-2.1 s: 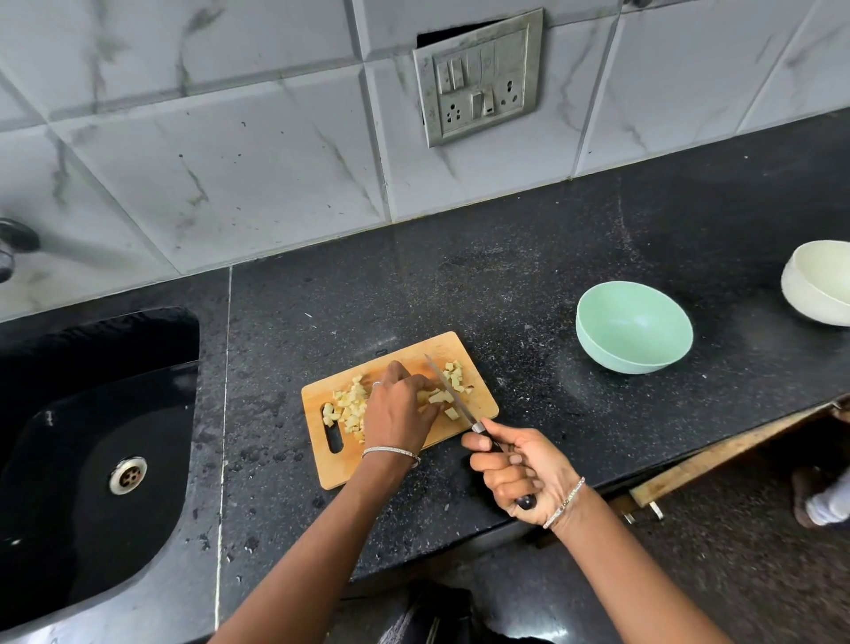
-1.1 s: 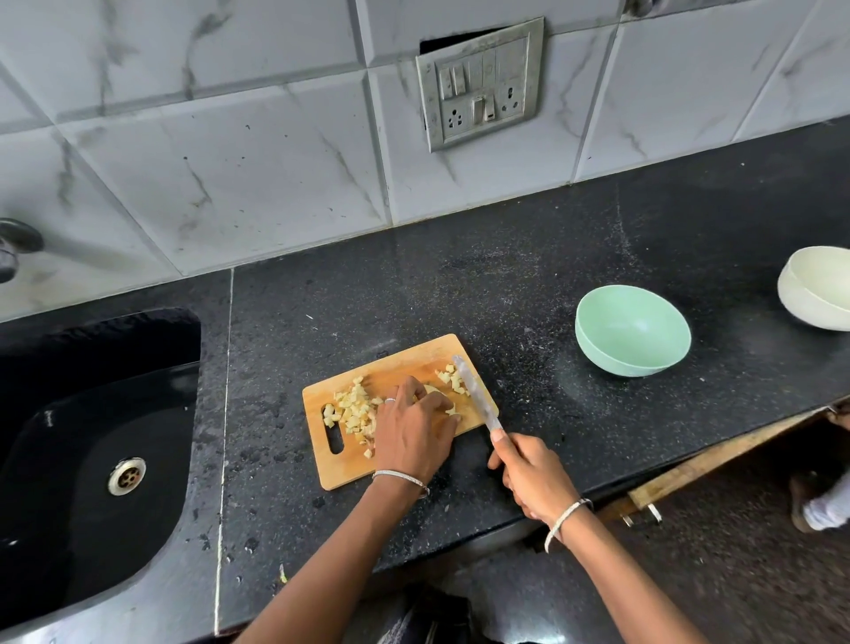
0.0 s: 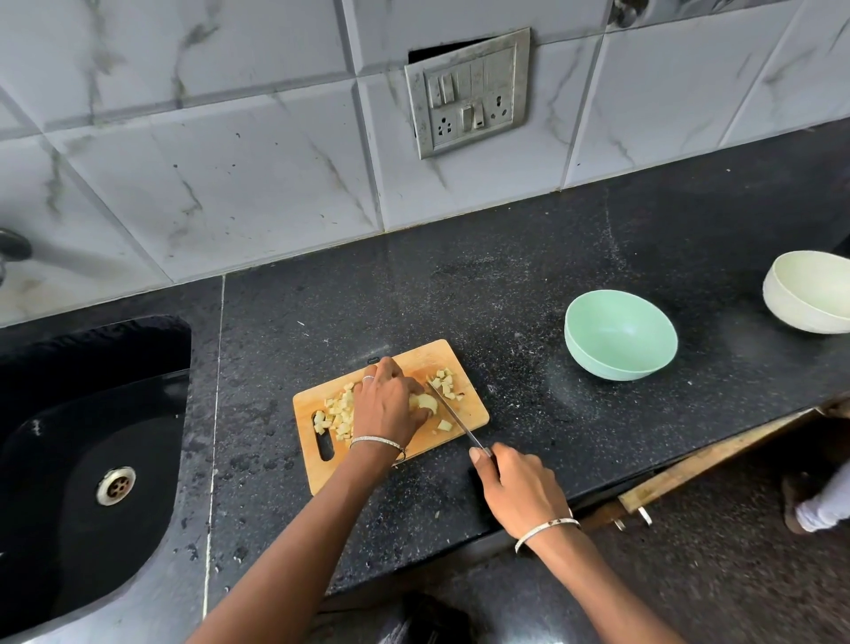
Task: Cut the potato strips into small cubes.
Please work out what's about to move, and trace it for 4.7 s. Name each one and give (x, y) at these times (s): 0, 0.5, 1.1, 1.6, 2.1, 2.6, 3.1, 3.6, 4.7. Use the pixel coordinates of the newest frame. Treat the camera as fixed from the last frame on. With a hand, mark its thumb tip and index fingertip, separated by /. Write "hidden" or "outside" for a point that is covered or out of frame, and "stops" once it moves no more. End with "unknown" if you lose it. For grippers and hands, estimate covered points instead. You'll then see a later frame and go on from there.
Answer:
black-handled knife: (479, 447) (470, 449) (460, 433) (479, 439) (467, 435) (468, 433) (476, 428) (477, 435) (464, 441)
left hand: (430, 409)/(420, 388) (429, 406)/(418, 385) (429, 403)/(420, 384) (434, 400)/(421, 381) (424, 402)/(411, 381) (424, 398)/(413, 392) (419, 391)/(419, 384) (416, 377)/(418, 376) (416, 391)/(409, 388)
right hand: (474, 447)/(491, 470) (466, 448)/(483, 475) (459, 432)/(471, 453) (478, 442)/(489, 458) (465, 435)/(478, 461) (466, 433)/(480, 458) (476, 429)/(490, 455) (476, 437)/(487, 462) (461, 441)/(474, 463)

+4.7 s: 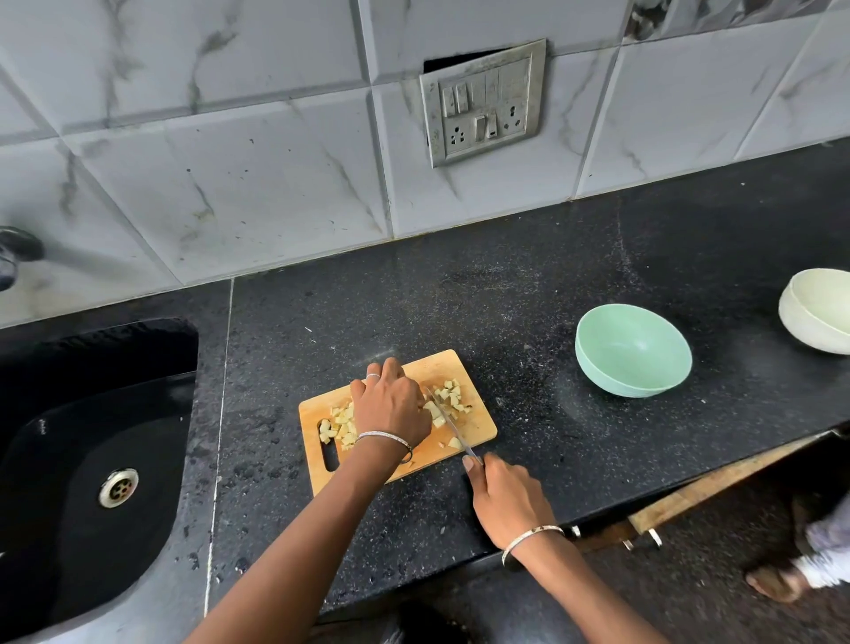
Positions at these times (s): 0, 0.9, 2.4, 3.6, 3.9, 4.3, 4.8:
black-handled knife: (471, 455) (470, 454) (492, 474) (486, 476) (484, 476) (482, 479) (483, 467)
bunch of potato strips: (433, 412) (432, 414) (441, 415) (435, 411) (433, 410) (430, 412) (414, 418)
left hand: (424, 403)/(416, 399) (438, 417)/(424, 403) (441, 429)/(433, 424) (440, 431)/(437, 422) (439, 429)/(437, 421) (437, 429)/(433, 425) (421, 418)/(423, 412)
right hand: (469, 455)/(481, 479) (464, 455)/(475, 471) (488, 471)/(500, 493) (480, 474)/(495, 502) (479, 475)/(492, 503) (476, 477)/(490, 484) (483, 469)/(494, 498)

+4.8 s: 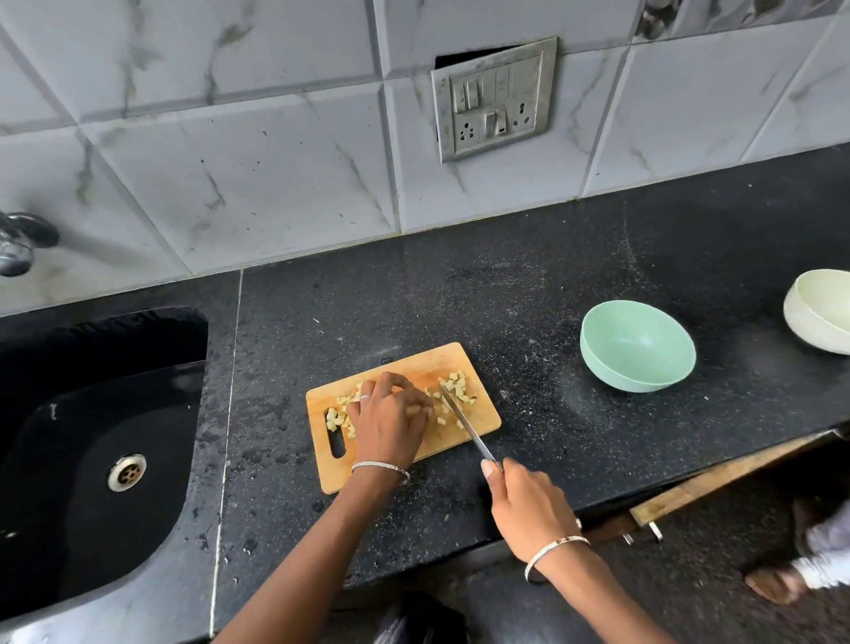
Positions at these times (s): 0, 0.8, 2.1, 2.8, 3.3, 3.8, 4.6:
black-handled knife: (487, 455) (464, 458) (474, 462) (478, 478) (476, 486) (488, 481) (492, 478)
bunch of potato strips: (420, 408) (413, 406) (438, 403) (408, 407) (411, 404) (412, 407) (402, 411)
left hand: (427, 407)/(429, 402) (430, 414)/(409, 388) (420, 406)/(426, 400) (427, 428)/(425, 426) (428, 426)/(429, 423) (429, 425)/(426, 426) (407, 430)/(413, 413)
right hand: (487, 457)/(498, 486) (462, 461)/(471, 491) (472, 466)/(479, 493) (477, 480)/(485, 510) (468, 486)/(478, 508) (484, 480)/(495, 496) (487, 481)/(500, 506)

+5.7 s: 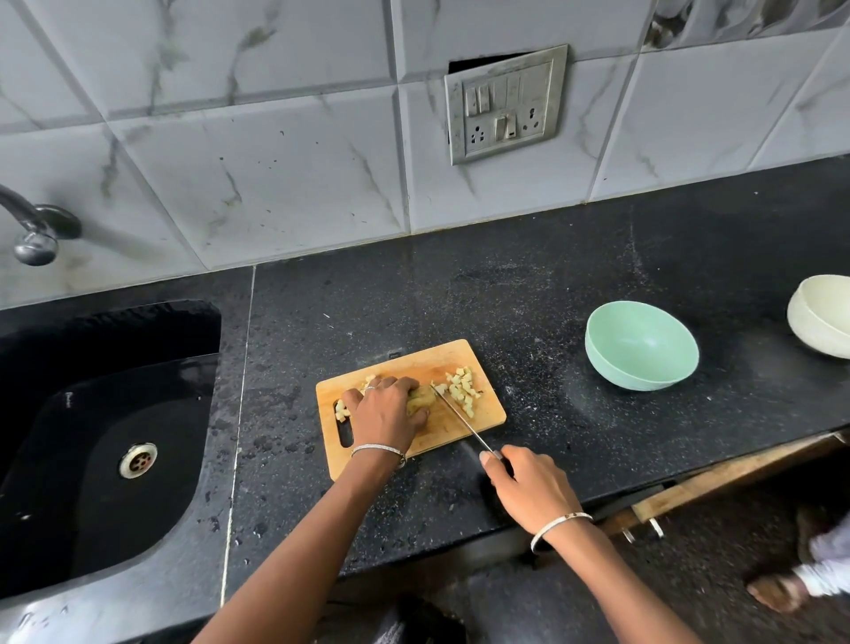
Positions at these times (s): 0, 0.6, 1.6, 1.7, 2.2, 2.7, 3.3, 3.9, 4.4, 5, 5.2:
black-handled knife: (489, 449) (476, 437) (494, 420) (489, 424) (506, 418) (504, 417) (505, 454) (501, 470) stops
bunch of potato strips: (420, 398) (420, 400) (428, 397) (428, 397) (450, 379) (445, 372) (439, 396) (431, 394) stops
left hand: (426, 404)/(414, 380) (425, 405)/(415, 382) (435, 403)/(426, 379) (437, 405)/(426, 379) (452, 383)/(452, 380) (453, 372)/(456, 365) (454, 421)/(456, 412) stops
right hand: (487, 449)/(509, 481) (473, 435)/(487, 463) (489, 418)/(492, 446) (485, 422)/(492, 450) (501, 423)/(506, 450) (499, 422)/(504, 448) (500, 454)/(504, 481) (499, 469)/(513, 501) (500, 466)/(514, 496) stops

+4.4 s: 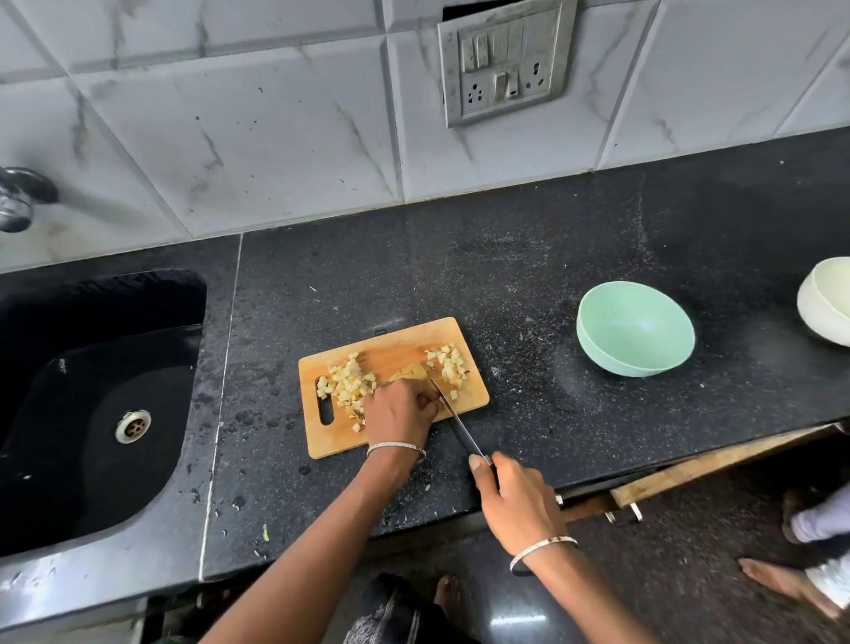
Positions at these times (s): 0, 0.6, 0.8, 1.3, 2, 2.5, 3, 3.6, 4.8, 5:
black-handled knife: (479, 453) (477, 452) (476, 452) (486, 451) (481, 441) (476, 445) (460, 423) (445, 409) stops
left hand: (436, 407)/(438, 400) (439, 404)/(439, 399) (439, 404)/(438, 399) (443, 400)/(442, 396) (435, 392)/(437, 397) (399, 377)/(411, 364) (417, 381)/(408, 361) (415, 388)/(410, 369) stops
right hand: (476, 451)/(489, 480) (472, 450)/(481, 479) (472, 450)/(483, 478) (478, 447)/(491, 476) (477, 439)/(484, 467) (474, 443)/(484, 471) (455, 422)/(468, 452) (438, 408)/(447, 431) (449, 400)/(457, 437) (449, 403)/(453, 444)

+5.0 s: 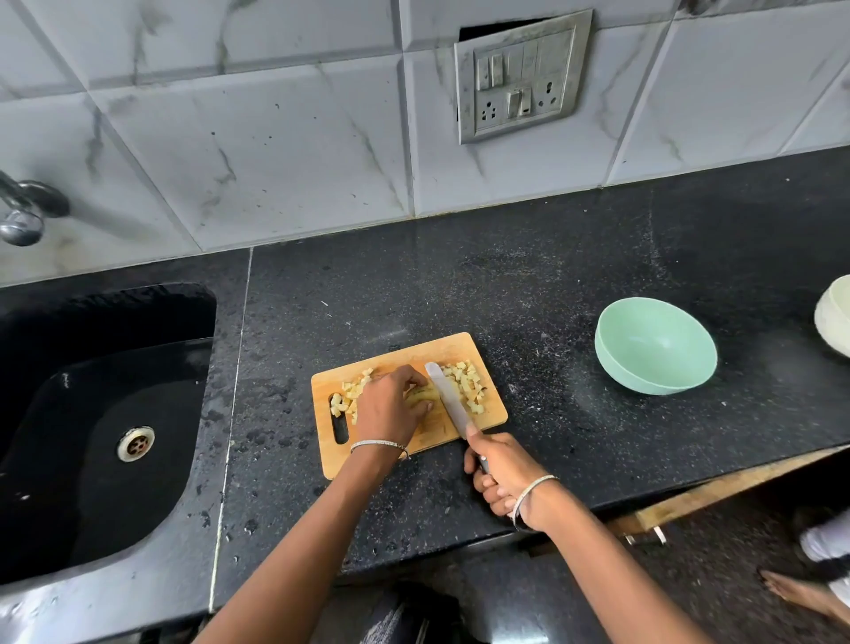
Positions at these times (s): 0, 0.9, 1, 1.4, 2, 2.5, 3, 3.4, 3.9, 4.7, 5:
black-handled knife: (469, 430) (467, 432) (469, 432) (484, 429) (484, 429) (495, 440) (495, 433) (498, 444) (500, 439) (499, 439) (493, 446)
bunch of potato strips: (421, 394) (436, 406) (436, 404) (447, 396) stops
left hand: (429, 404)/(425, 384) (437, 406)/(443, 398) (437, 407)/(439, 395) (444, 402)/(444, 383) (436, 389)/(444, 392) (435, 408)/(435, 406) (444, 407)/(436, 387) (454, 401)/(434, 397) (453, 402)/(435, 372) stops
right hand: (468, 422)/(474, 464) (466, 425)/(470, 454) (468, 427)/(472, 455) (481, 425)/(486, 452) (482, 423)/(486, 451) (495, 434)/(496, 467) (498, 429)/(495, 474) (496, 445)/(507, 465) (496, 438)/(505, 459) (494, 439)/(503, 465) (487, 444)/(496, 468)

